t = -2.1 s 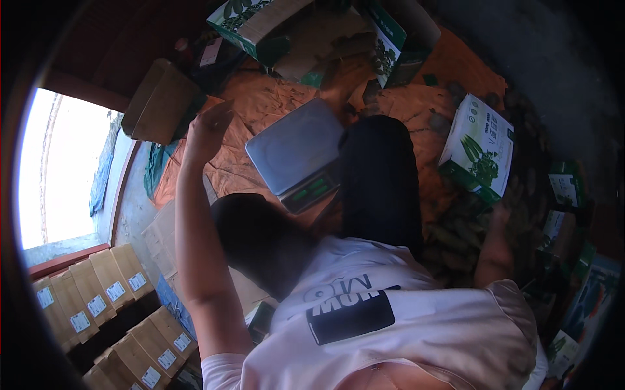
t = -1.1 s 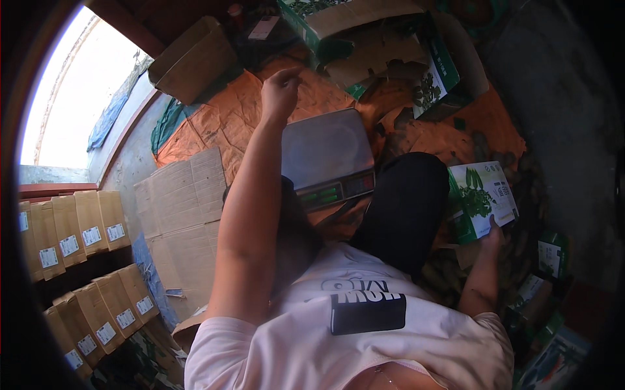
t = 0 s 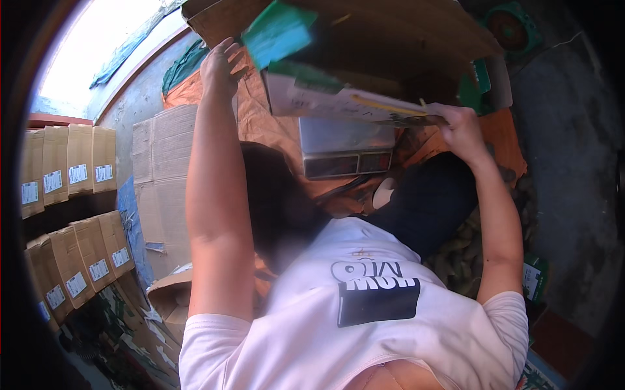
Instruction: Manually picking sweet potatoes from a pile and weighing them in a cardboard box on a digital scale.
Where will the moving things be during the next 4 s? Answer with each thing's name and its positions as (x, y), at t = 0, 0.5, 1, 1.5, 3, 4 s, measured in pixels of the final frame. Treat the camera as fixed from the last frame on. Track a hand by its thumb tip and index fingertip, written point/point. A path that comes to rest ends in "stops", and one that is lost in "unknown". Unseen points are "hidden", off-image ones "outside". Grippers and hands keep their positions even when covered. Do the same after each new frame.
green and white printed cardboard box: (366, 68) (353, 102) (351, 106) (351, 106) (358, 102) (375, 114)
sweet potato: hidden hidden hidden hidden (405, 80) (332, 118)
left hand: (223, 44)/(232, 37) (274, 54)/(274, 58) (262, 51)/(260, 55) (246, 62)/(254, 53) (321, 64)/(329, 50) (316, 69)/(332, 60)
right hand: (437, 117)/(428, 109) (406, 134)/(395, 127) (498, 163)/(501, 154) (425, 256)/(427, 251) (410, 104)/(407, 66) (338, 126)/(328, 114)

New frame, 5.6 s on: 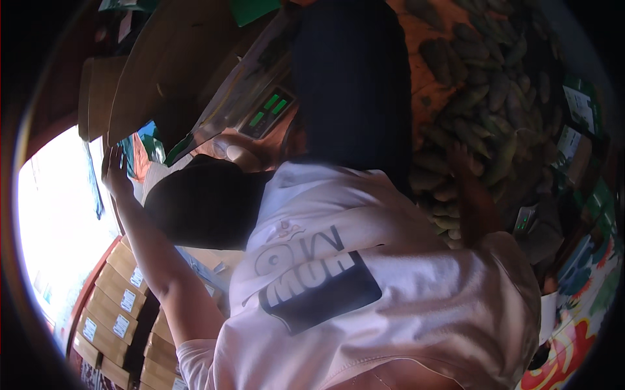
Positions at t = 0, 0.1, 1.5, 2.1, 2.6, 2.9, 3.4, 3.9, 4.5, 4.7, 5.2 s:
green and white printed cardboard box: (200, 73) (200, 73) (230, 47) (217, 66) (199, 76) (199, 76) (199, 76) (199, 76) (206, 78) (201, 78) (199, 74)
sweet potato: (457, 156) (460, 158) (219, 87) hidden hidden hidden hidden hidden hidden hidden hidden
sweet potato: hidden hidden hidden hidden hidden hidden hidden hidden outside outside (236, 61)
left hand: (112, 155)/(110, 147) (112, 153)/(111, 146) (143, 95)/(146, 78) (140, 94)/(141, 80) (98, 113)/(101, 99) (92, 132)/(97, 117) (97, 146)/(102, 136) (94, 138)/(101, 124) (121, 99)/(118, 88) (124, 96)/(122, 88) (125, 97)/(127, 91)
right hand: (450, 157)/(450, 148) (454, 156)/(456, 145) (225, 84)/(203, 83) (201, 43)/(178, 35) (463, 66)/(465, 68) (434, 134)/(430, 130) (417, 185)/(417, 171) (424, 165)/(430, 146) unknown

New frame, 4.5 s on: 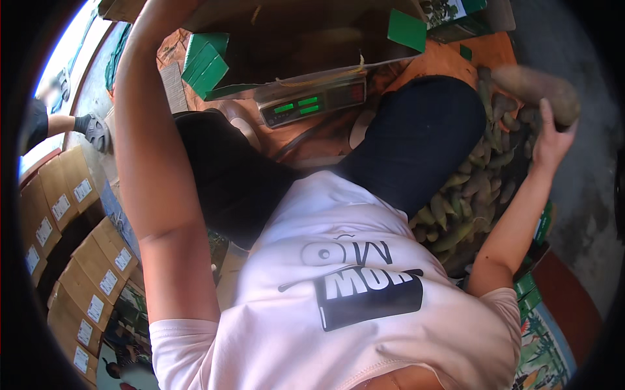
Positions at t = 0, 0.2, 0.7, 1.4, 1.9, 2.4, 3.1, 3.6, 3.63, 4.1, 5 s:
green and white printed cardboard box: (303, 44) (299, 40) (304, 35) (316, 32) (305, 35) stops
sweet potato: (537, 92) outside (311, 45) hidden hidden hidden hidden hidden hidden hidden hidden
left hand: outside outside outside outside outside outside (127, 15)/outside (133, 32)/(132, 22) (134, 33)/(133, 24) (137, 33)/(135, 25) outside
right hand: (541, 97)/(557, 91) (470, 14)/outside (329, 56)/(305, 28) (337, 62)/(313, 37) (328, 57)/(307, 38) (492, 134)/(496, 122) (409, 222)/(412, 217) (393, 243)/(405, 228) (393, 243)/(405, 227) (396, 240)/(403, 226) (504, 118)/(521, 105)

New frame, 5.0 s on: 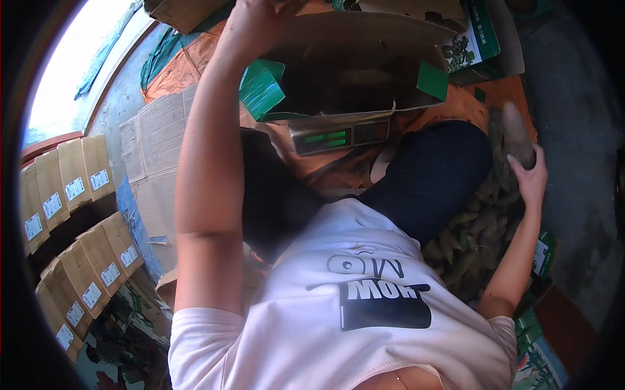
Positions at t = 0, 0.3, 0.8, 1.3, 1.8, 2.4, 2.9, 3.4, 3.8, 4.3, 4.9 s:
sweet potato: (518, 136) (379, 70) hidden hidden hidden hidden hidden hidden hidden hidden hidden
sweet potato: hidden hidden hidden hidden hidden hidden hidden hidden (505, 172) (375, 67) hidden
left hand: (300, 2)/outside (314, 26)/(310, 16) (301, 25)/(305, 20) outside outside (173, 44)/(171, 40) (174, 51)/(175, 42) (192, 20)/(192, 10) outside (310, 24)/(307, 17) (306, 26)/(305, 21)
right hand: (510, 158)/(526, 145) (408, 90)/(409, 52) (384, 72)/(382, 52) (503, 167)/(504, 170) (420, 236)/(420, 230) (401, 255)/(404, 246) (399, 258)/(406, 247) (411, 246)/(419, 240) (495, 188)/(510, 181) (404, 86)/(402, 48) (333, 94)/(332, 72)

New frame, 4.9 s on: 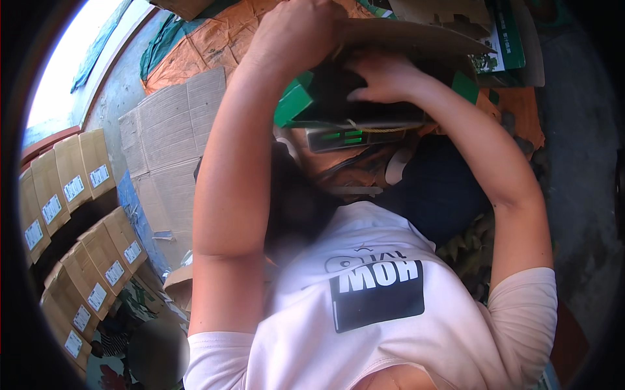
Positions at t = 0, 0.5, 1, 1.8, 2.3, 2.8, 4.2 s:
sweet potato: hidden hidden hidden hidden (457, 227) (541, 183) hidden
left hand: (340, 23)/(338, 16) (310, 16)/(315, 5) outside (166, 56)/(172, 45) (185, 35)/(189, 22) outside (322, 11)/outside
right hand: (359, 96)/(358, 72) (530, 166)/(529, 166) (445, 228)/(444, 226) (434, 231)/(445, 223) (448, 227)/(462, 223) (543, 186)/(554, 189) (527, 177)/(530, 174)

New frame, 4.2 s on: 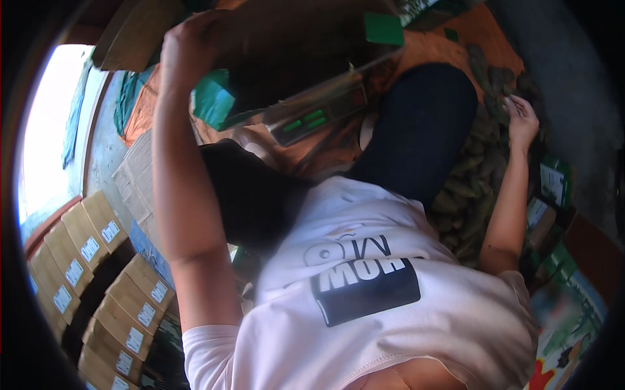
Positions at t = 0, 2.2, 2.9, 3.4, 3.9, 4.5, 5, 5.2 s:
green and white printed cardboard box: (298, 60) (293, 54) (293, 54) (295, 48) (297, 51) (292, 71) (285, 67) (285, 67)
sweet potato: hidden hidden (503, 91) (283, 49) (296, 57) (296, 57) (296, 57) hidden
left hand: (217, 23)/(219, 12) (134, 112)/(136, 102) (226, 14)/(223, 0) (230, 22)/(231, 17) (230, 19)/(232, 13) (164, 13)/(168, 16) (123, 62)/(134, 55) (122, 70)/(132, 63)
right hand: (507, 97)/(510, 93) (420, 215)/(435, 199) (504, 126)/(516, 107) (347, 50)/(325, 20) (341, 51)/(320, 25) (485, 112)/(486, 103) (451, 187)/(450, 182) (452, 196)/(450, 192)

